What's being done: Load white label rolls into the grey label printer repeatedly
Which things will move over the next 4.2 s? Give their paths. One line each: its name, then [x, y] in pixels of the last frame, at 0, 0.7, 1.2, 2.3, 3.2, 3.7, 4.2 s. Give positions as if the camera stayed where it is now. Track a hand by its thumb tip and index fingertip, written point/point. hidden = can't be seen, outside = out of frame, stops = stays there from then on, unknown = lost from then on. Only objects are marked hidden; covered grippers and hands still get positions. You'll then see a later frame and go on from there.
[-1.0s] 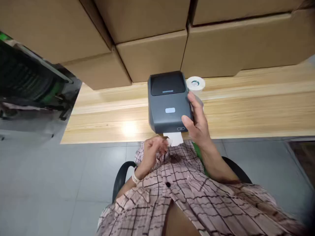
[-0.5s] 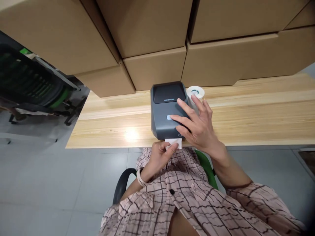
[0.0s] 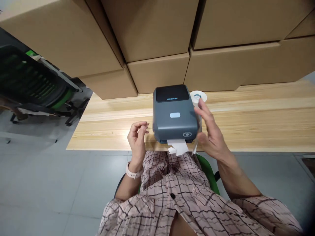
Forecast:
grey label printer: [174, 114] [172, 101] [172, 99] [171, 100] [171, 98] stops
large white label roll: [198, 99] [198, 99] [198, 99] [198, 99] [180, 107] [170, 111] [168, 109]
small white label roll: hidden [172, 116] [171, 116] [216, 114] [210, 115] [205, 115] [205, 115]
left hand: [144, 124]/[146, 124] [164, 115]/[155, 96] [164, 116]/[157, 96] [160, 117]/[154, 96] [156, 118]/[151, 96] [158, 117]/[153, 94] [157, 117]/[160, 99]
right hand: [195, 137]/[192, 108] [186, 23]/outside [166, 114]/[161, 114] [218, 117]/[205, 101] unknown

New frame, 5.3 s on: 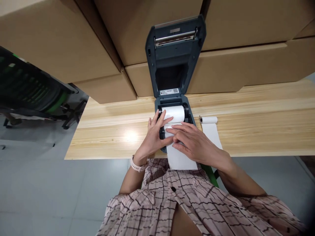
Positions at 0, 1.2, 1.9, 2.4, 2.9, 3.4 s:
grey label printer: [173, 103] [174, 103] [176, 120] stops
left hand: [175, 137]/[173, 114] [179, 171]/[189, 163] [171, 137]/[156, 118] [171, 146]/[152, 122] [166, 157]/[162, 156] [180, 159]/[177, 168]
right hand: [172, 143]/[172, 144] [236, 13]/[192, 20] [191, 138]/[194, 113] [191, 140]/[197, 113] [187, 162]/[189, 126] [190, 159]/[187, 127]

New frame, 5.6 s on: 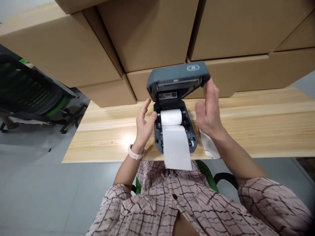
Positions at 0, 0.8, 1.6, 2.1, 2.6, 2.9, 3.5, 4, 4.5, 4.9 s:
large white label roll: [171, 117] [169, 118] [197, 98] [192, 99] stops
small white label roll: hidden hidden hidden [205, 122] [192, 124] [173, 124] stops
left hand: [156, 113]/[151, 100] [159, 123]/[154, 110] [159, 124]/[156, 110] [158, 124]/[157, 109] [158, 124]/[156, 109] [159, 124]/[157, 109] [159, 124]/[157, 109] [164, 121]/[157, 108] [166, 120]/[154, 106] [163, 126]/[156, 111]
right hand: [195, 98]/[201, 67] [166, 127]/[159, 114] [194, 105]/[193, 85] [204, 118]/[200, 115] [197, 131]/[186, 121] [169, 128]/[165, 123] [177, 145]/[171, 142] [173, 154]/[171, 144] [172, 154]/[173, 144] [171, 160]/[170, 147]

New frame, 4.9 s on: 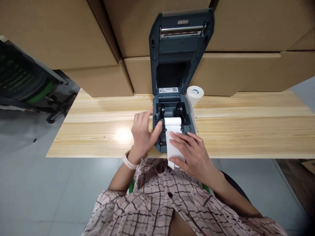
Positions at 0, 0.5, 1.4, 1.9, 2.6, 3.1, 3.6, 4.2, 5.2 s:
grey label printer: [173, 100] [172, 98] [174, 120] [174, 120] [175, 119] [178, 114] [173, 102] [173, 100] [171, 101]
small white label roll: [173, 121] [173, 121] [173, 121] [173, 121] [173, 121] [173, 121] [173, 121] [171, 120] [204, 112]
left hand: [162, 122]/[156, 105] [184, 170]/[188, 153] [166, 139]/[153, 119] [184, 156]/[187, 166] [141, 147]/[150, 156] [155, 115]/[152, 107] [164, 118]/[156, 102] [163, 119]/[153, 100] [159, 118]/[154, 101]
right hand: [169, 159]/[169, 145] outside/[195, 10] [190, 134]/[186, 134] [190, 133]/[186, 134] [176, 146]/[174, 132] [221, 117]/[209, 58] outside [166, 120]/[158, 119] [201, 116]/[199, 106]

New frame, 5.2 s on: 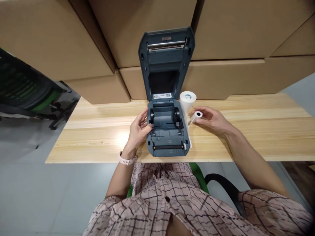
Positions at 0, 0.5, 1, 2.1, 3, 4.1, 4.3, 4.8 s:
grey label printer: [166, 106] [166, 107] [167, 106] [166, 105] [167, 105] [170, 111] [170, 113] [167, 125]
large white label roll: [187, 100] [187, 101] hidden [163, 119] [165, 117] [165, 117] [165, 117] hidden
right hand: [194, 121]/[192, 110] [189, 110]/[185, 95] unknown

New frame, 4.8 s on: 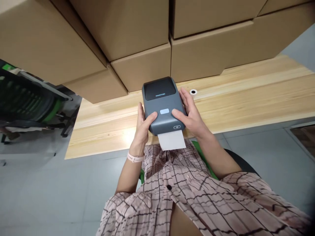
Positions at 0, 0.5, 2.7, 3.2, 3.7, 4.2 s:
grey label printer: [163, 106] [164, 104] [164, 105] [164, 106] [161, 95] [160, 88]
left hand: [154, 111]/[141, 95] [154, 113]/[144, 100] [162, 136]/[143, 115] [160, 134]/[145, 117] [140, 113]/[137, 94] [154, 107]/[145, 89]
right hand: [173, 109]/[181, 85] [173, 111]/[190, 88] [195, 117]/[188, 106] [184, 129]/[186, 110] [187, 109]/[191, 77] [160, 32]/[166, 3]

